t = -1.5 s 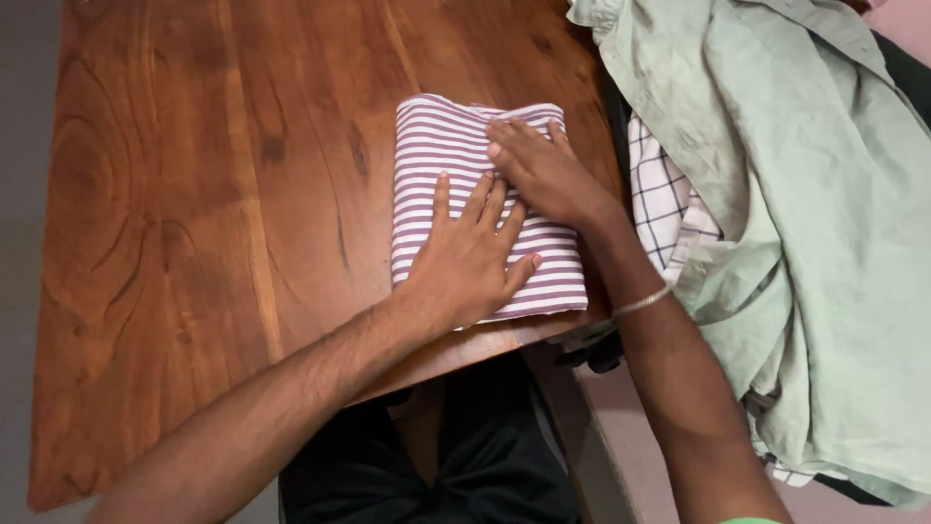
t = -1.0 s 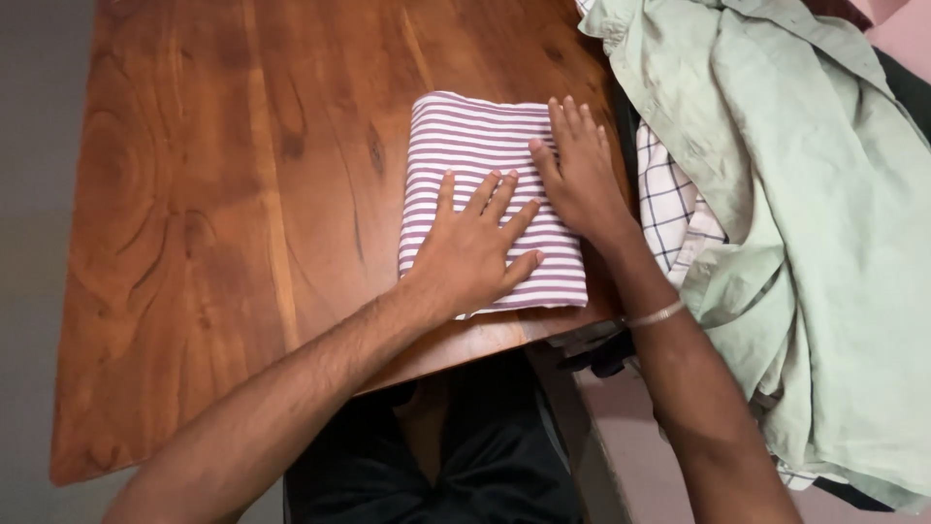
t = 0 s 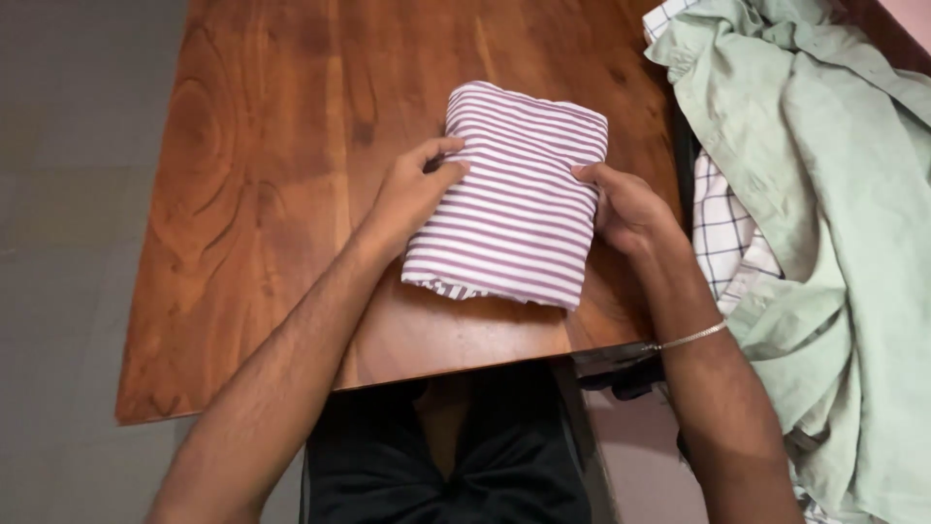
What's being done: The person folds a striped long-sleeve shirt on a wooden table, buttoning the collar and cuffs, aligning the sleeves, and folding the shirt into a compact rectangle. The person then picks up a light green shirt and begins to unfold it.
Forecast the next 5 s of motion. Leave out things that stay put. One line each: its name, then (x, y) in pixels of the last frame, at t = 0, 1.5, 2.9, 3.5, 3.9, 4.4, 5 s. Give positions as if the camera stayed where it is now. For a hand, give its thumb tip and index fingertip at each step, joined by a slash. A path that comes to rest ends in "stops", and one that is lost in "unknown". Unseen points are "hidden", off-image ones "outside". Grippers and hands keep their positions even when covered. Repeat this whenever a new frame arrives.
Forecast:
purple and white striped shirt: (508, 195) (473, 110) outside outside stops
light green shirt: (836, 247) (836, 247) (836, 247) (836, 247) (875, 170) (906, 190) (798, 283)
left hand: (461, 166)/(463, 147) (447, 180)/(412, 112) (448, 196)/(428, 148) (435, 183)/(413, 138) (426, 173)/(412, 137) (424, 167)/(409, 140) (431, 176)/(419, 142)
right hand: (580, 170)/(565, 169) (487, 178)/(488, 115) (546, 58)/(538, 14) (685, 52)/outside (776, 47)/(774, 50) outside/(848, 8) outside

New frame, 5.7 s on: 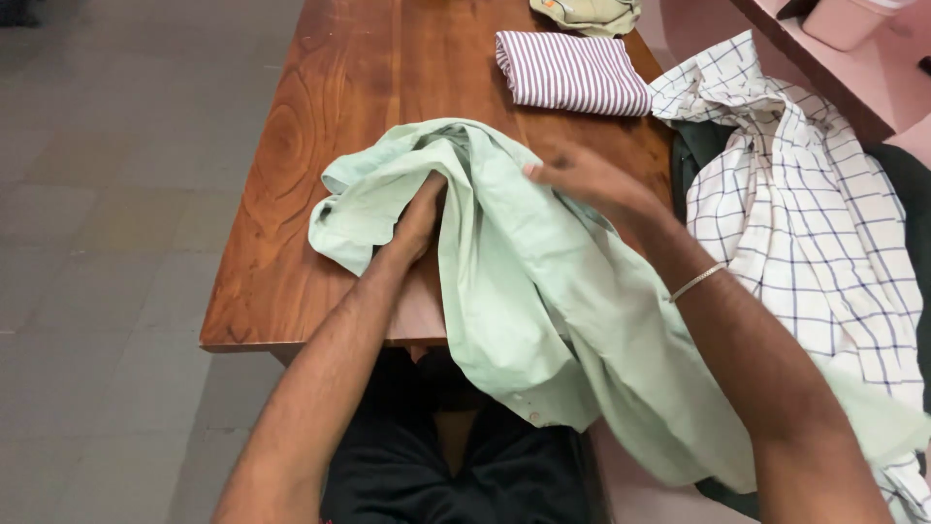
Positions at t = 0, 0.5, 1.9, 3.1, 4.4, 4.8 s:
light green shirt: (531, 269) (511, 242) (462, 250) (492, 267) (485, 264) (467, 267)
left hand: (442, 169)/(454, 160) (369, 135)/(402, 130) (193, 141)/(220, 135) (415, 186)/(403, 182) (397, 165)/(392, 145) (317, 241)/(308, 226)
right hand: (527, 168)/(533, 152) (562, 149)/(562, 143) (628, 153)/(632, 162) (478, 197)/(474, 166) (487, 167)/(488, 152) (490, 174)/(494, 156)

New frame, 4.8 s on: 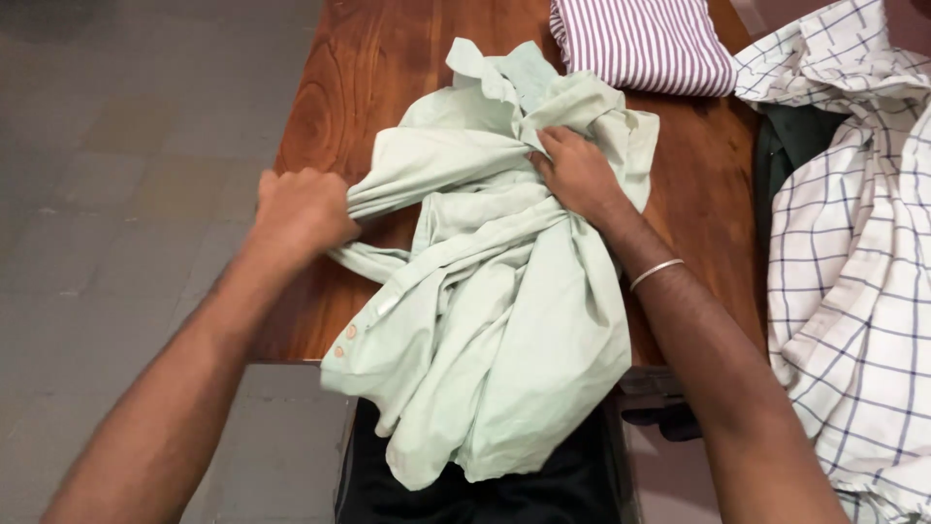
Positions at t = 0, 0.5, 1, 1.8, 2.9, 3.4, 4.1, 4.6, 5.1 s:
light green shirt: (502, 262) (491, 261) (483, 253) (448, 247) (423, 238) (420, 229) (441, 234) (448, 226) (473, 222)
left hand: (342, 230)/(334, 212) (315, 268)/(313, 231) (103, 123)/(57, 77) (483, 169)/(451, 139) (391, 157)/(386, 125) (379, 156)/(382, 102) (448, 180)/(446, 150) (421, 145)/(416, 138) (392, 147)/(397, 137)
right hand: (531, 156)/(537, 135) (525, 164)/(535, 138) (514, 164)/(530, 135) (511, 174)/(500, 139) (526, 246)/(507, 233) (475, 342)/(483, 278) (718, 215)/(664, 201) (858, 254)/(865, 238) (595, 192)/(608, 162)

